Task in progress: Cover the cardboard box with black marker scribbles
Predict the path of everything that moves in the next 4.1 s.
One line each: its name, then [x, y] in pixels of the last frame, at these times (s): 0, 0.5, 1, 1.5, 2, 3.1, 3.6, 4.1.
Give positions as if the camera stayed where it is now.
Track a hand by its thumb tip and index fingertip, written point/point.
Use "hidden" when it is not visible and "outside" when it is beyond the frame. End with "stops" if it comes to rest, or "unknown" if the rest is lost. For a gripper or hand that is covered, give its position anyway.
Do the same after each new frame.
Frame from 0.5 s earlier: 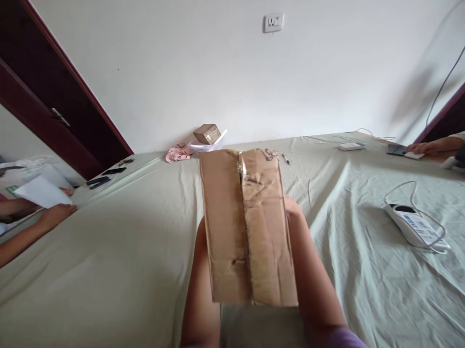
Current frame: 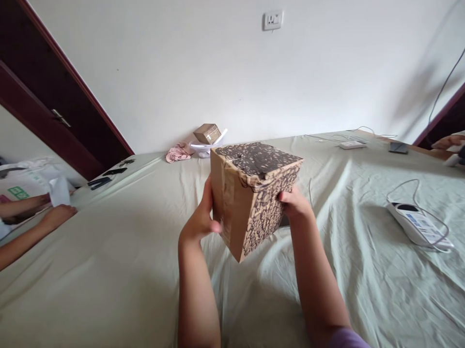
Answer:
cardboard box with black scribbles: [253, 195] [256, 191] [248, 187] [237, 189] [206, 184] [210, 194] [222, 203] hidden
black marker: [253, 210] [253, 210] [253, 210] [253, 210] [253, 210] [263, 186] [252, 211] [252, 217]
left hand: [214, 219]/[217, 170] [247, 219]/[215, 164] [232, 210]/[207, 165] [222, 218]/[196, 165] [199, 200]/[155, 164] [181, 182]/[178, 176] [197, 178]/[194, 170] unknown
right hand: [276, 196]/[262, 169] [276, 224]/[263, 179] [261, 220]/[261, 161] [255, 219]/[256, 156] [249, 194]/[255, 187] [250, 196]/[254, 186] [227, 206]/[225, 207] [227, 212]/[221, 215]

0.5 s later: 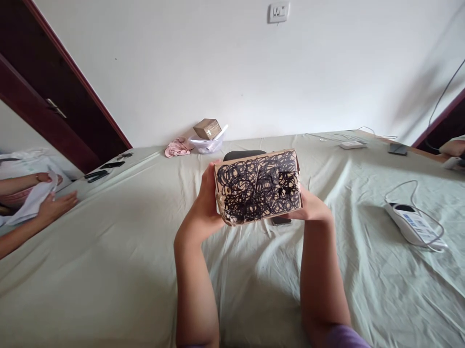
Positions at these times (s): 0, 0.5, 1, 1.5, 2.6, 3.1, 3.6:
cardboard box with black scribbles: [258, 188] [249, 184] [239, 185] [208, 180] [211, 190] [222, 199] hidden
black marker: hidden hidden hidden [253, 204] [262, 184] [250, 207] [249, 214]
left hand: [248, 216]/[217, 160] [233, 206]/[208, 160] [223, 214]/[198, 160] [201, 195]/[155, 158] [182, 177]/[178, 171] [198, 174]/[195, 165] unknown
right hand: [277, 221]/[265, 176] [262, 217]/[263, 157] [257, 215]/[258, 153] [249, 191]/[255, 185] [253, 192]/[256, 182] [229, 202]/[226, 203] [228, 208]/[223, 211]

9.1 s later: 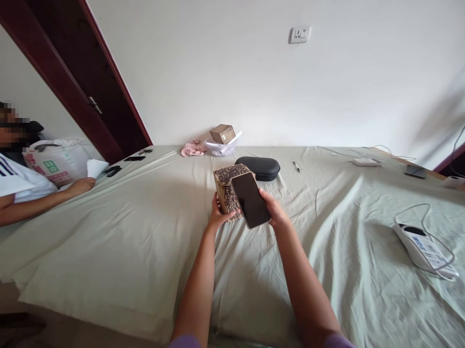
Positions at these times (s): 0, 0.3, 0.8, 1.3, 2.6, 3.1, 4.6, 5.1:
cardboard box with black scribbles: [230, 189] [231, 189] [228, 187] [245, 184] [272, 176] [269, 192] [232, 208] [242, 177]
black smartphone: [251, 200] [276, 206] [286, 219] stops
left hand: [234, 212]/[215, 192] [232, 209]/[214, 193] [232, 210]/[227, 197] [225, 207]/[228, 189] [223, 178]/[234, 172] [237, 219]/[217, 161] unknown
right hand: [257, 188]/[247, 194] [280, 197]/[277, 203] [265, 210]/[272, 196] [264, 206]/[290, 164] [323, 181]/[307, 172] [308, 205]/[298, 174] [251, 231]/[246, 181] [256, 208]/[277, 158]

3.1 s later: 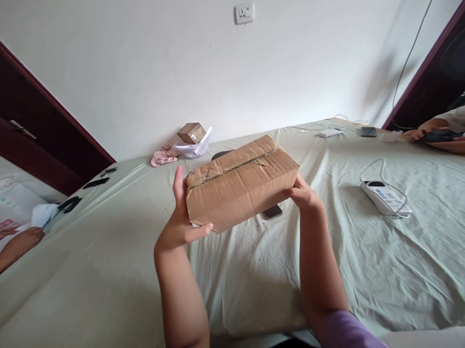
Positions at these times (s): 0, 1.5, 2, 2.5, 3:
cardboard box with black scribbles: [242, 186] [203, 216] [212, 177] [215, 174] [205, 188]
right hand: [282, 189]/[269, 159] [232, 231]/[208, 183] [229, 207]/[241, 148] [238, 205]/[246, 148] [245, 200]/[247, 189]

